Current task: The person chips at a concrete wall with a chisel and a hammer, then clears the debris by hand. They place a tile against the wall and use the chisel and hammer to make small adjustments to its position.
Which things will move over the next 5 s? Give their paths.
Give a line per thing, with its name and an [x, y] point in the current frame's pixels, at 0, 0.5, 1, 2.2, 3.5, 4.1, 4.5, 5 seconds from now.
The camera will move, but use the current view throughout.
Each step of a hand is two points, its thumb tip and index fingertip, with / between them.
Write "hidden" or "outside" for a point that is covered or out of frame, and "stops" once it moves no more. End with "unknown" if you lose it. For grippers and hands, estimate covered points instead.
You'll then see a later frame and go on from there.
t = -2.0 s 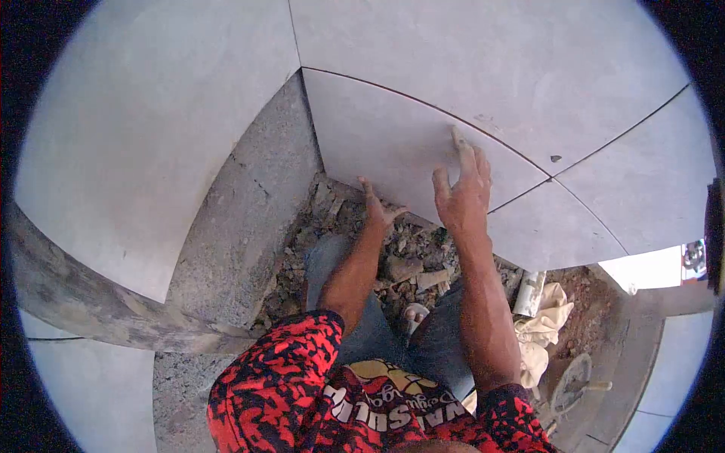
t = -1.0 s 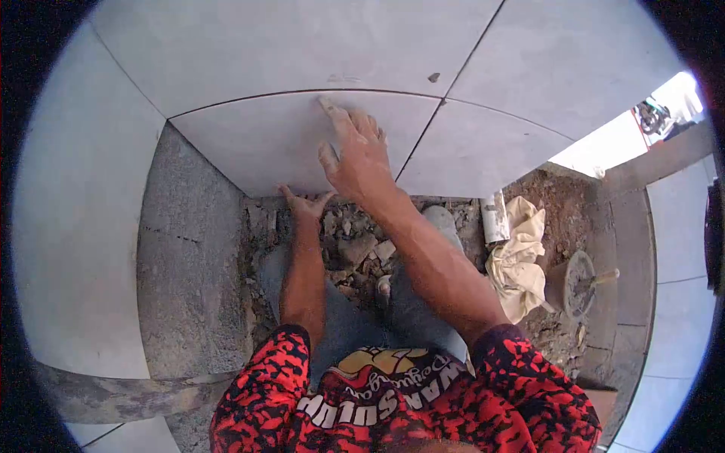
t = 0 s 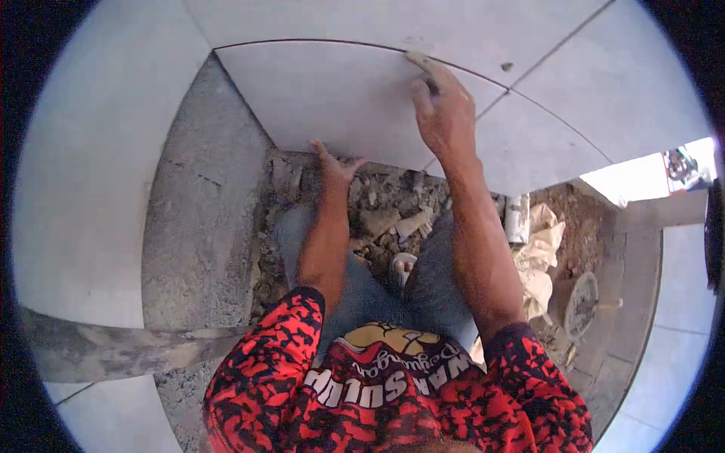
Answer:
large light grey ceramic tile: [353, 104] [343, 97] [345, 101] [373, 94] [351, 100] [351, 118] [365, 127] [372, 146]
left hand: [313, 142]/[330, 145] [358, 147]/[320, 141] [313, 144]/[331, 145] unknown
right hand: [418, 82]/[416, 57] [413, 84]/[410, 57] [416, 86]/[414, 60] [410, 90]/[421, 68] [458, 91]/[458, 71] [446, 106]/[443, 73] [448, 107]/[448, 83] [475, 130]/[480, 121]

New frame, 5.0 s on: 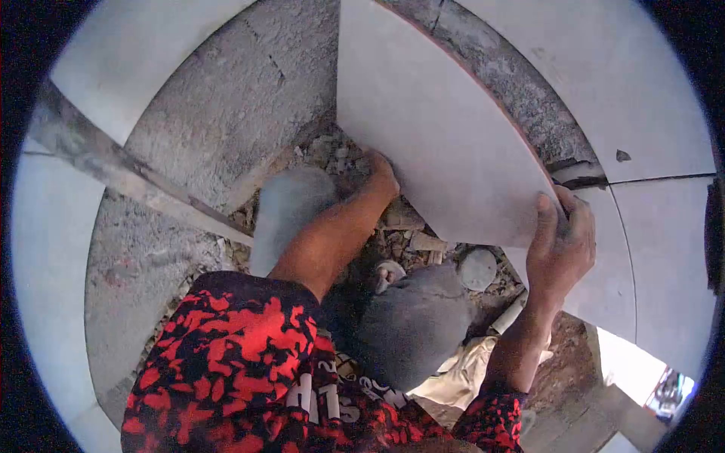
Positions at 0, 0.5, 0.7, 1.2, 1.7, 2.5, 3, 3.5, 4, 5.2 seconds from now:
large light grey ceramic tile: [442, 142] [402, 160] [407, 164] [419, 161] [415, 166] [416, 172] [412, 179] [409, 184] [410, 170] [410, 170]
hatchet hammer with wooden handle: hidden hidden hidden [419, 299] [419, 299] [419, 299] [419, 299] [419, 299] [419, 299] [504, 320]
left hand: [370, 143]/[398, 151] [334, 191]/[352, 190] [351, 210]/[351, 198] [361, 207]/[359, 199] [341, 206]/[357, 210] [342, 206]/[353, 211] [346, 210]/[355, 215] [340, 213]/[345, 225] [398, 269]/[406, 270] [359, 103]/[381, 77]
right hand: [549, 197]/[561, 194] [508, 184]/[519, 181] [508, 186]/[519, 184] [503, 178]/[515, 173] [498, 166]/[514, 161] [498, 181]/[515, 178] [500, 208]/[510, 193] [438, 321]/[445, 322] [448, 314]/[456, 312] [476, 348]/[481, 342]

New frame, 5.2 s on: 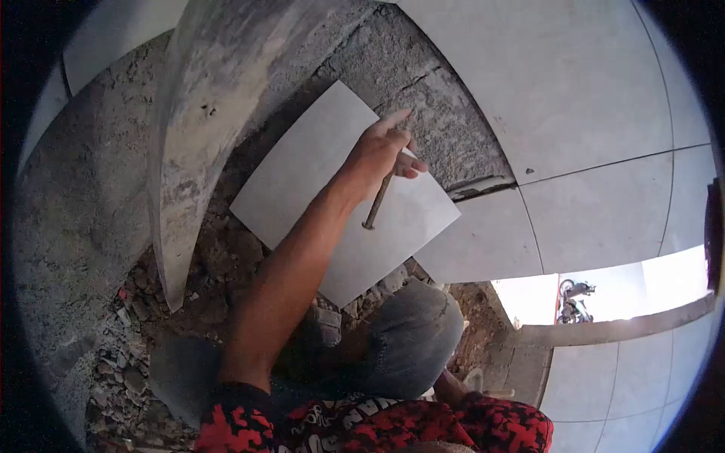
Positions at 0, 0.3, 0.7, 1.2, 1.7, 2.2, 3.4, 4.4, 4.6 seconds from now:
steel rod chisel: [383, 187] [408, 127] [412, 109] [415, 106] [424, 104] [424, 100] [445, 128] [458, 135] [463, 138]
hatchet hammer with wooden handle: [458, 292] [484, 285] [501, 234] [404, 226] [409, 187] [419, 190] [449, 228] [446, 229] [453, 244]
left hand: [404, 134]/[403, 116] [432, 80]/[428, 70] [438, 68]/[435, 60] [444, 63]/[440, 60] [447, 62]/[449, 73] [441, 63]/[442, 62] [459, 91]/[446, 76] [473, 96]/[461, 85] [472, 96]/[465, 87]
right hand: [433, 329]/[430, 325] [463, 301]/[472, 289] [480, 249]/[491, 220] [423, 241]/[434, 202] [423, 221]/[436, 187] [425, 234]/[439, 198] [464, 242]/[437, 216] [458, 233]/[436, 211] [463, 247]/[449, 217]

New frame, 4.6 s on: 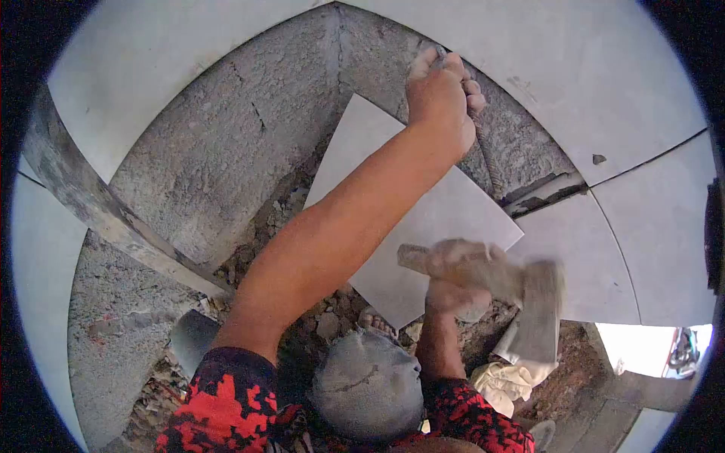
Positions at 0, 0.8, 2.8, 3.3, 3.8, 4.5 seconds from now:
steel rod chisel: [473, 125] [480, 116] [465, 110] [466, 112] [468, 107] [470, 107]
hatchet hammer with wooden handle: [496, 279] [498, 251] [466, 221] [462, 214] [481, 240] [477, 224]
left hand: [457, 60]/[450, 52] [461, 53]/[436, 42] [447, 56]/[432, 47] [442, 54]/[421, 40] [446, 55]/[422, 38] [443, 52]/[433, 42]
right hand: [491, 287]/[485, 241] [486, 258]/[473, 217] [443, 231]/[435, 223] [459, 240]/[447, 211] [486, 278]/[476, 223] [452, 229]/[444, 208]

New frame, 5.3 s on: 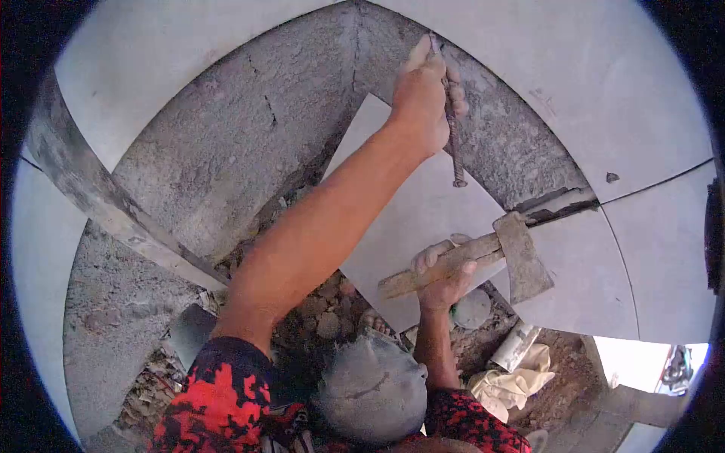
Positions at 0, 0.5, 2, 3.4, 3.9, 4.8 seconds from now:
steel rod chisel: [449, 111] [471, 108] [444, 110] [452, 103] [401, 94] [438, 108]
hatchet hammer with wooden handle: [476, 254] [493, 264] [458, 249] [448, 220] [457, 231] [455, 236]
left hand: [442, 62]/[429, 43] [451, 53]/[448, 39] [433, 58]/[423, 37] [428, 42]/[429, 35] [387, 50]/[391, 47] [423, 41]/[419, 28]
right hand: [473, 263]/[454, 238] [482, 261]/[469, 218] [438, 262]/[429, 233] [453, 228]/[427, 205] [443, 246]/[430, 211] [438, 251]/[431, 209]

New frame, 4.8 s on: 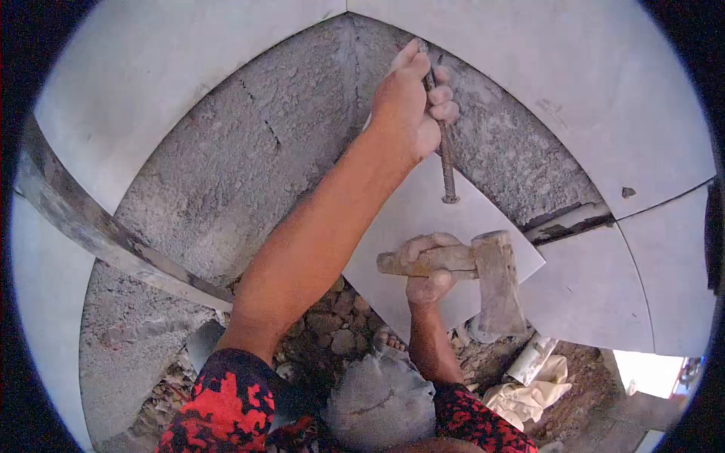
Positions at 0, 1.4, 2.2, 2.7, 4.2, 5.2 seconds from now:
steel rod chisel: [441, 125] [457, 108] [456, 113] [458, 112] [406, 105] [393, 138]
hatchet hammer with wooden handle: [462, 262] [442, 231] [452, 223] [482, 273] [430, 222] [439, 283]
left hand: [418, 54]/[415, 39] [433, 54]/[432, 51] [432, 50]/[437, 52] [424, 47]/[432, 53] [390, 50]/[387, 41] [365, 80]/[373, 62]
right hand: [443, 279]/[438, 233] [402, 229]/[408, 223] [414, 230]/[408, 224] [470, 277]/[453, 258] [391, 223]/[399, 214] [413, 289]/[424, 281]

